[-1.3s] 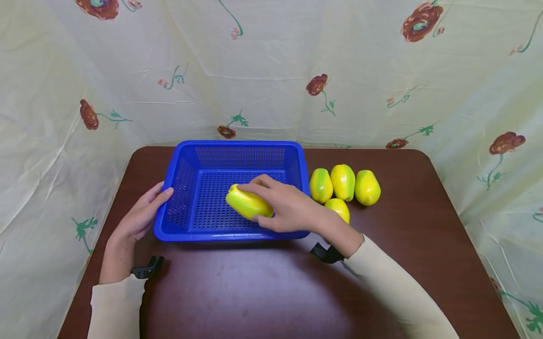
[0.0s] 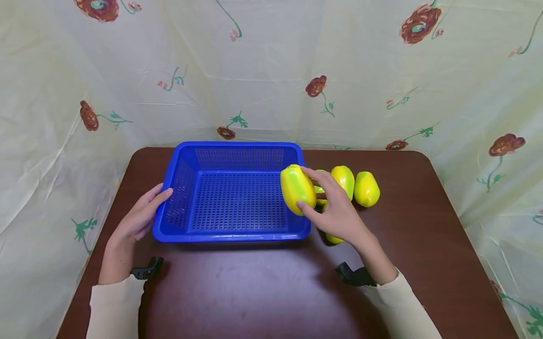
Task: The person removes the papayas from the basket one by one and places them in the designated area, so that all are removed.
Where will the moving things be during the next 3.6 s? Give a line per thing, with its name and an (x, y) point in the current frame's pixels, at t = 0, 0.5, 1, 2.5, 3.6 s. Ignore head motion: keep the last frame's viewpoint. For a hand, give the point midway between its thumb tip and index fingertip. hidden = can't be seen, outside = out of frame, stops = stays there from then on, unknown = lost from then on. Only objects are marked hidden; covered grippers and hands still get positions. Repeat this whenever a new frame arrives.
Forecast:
yellow-green papaya: (298, 189) (316, 194) (336, 197) (365, 220) (360, 222)
right hand: (298, 188) (318, 191) (340, 194) (370, 217) (367, 219)

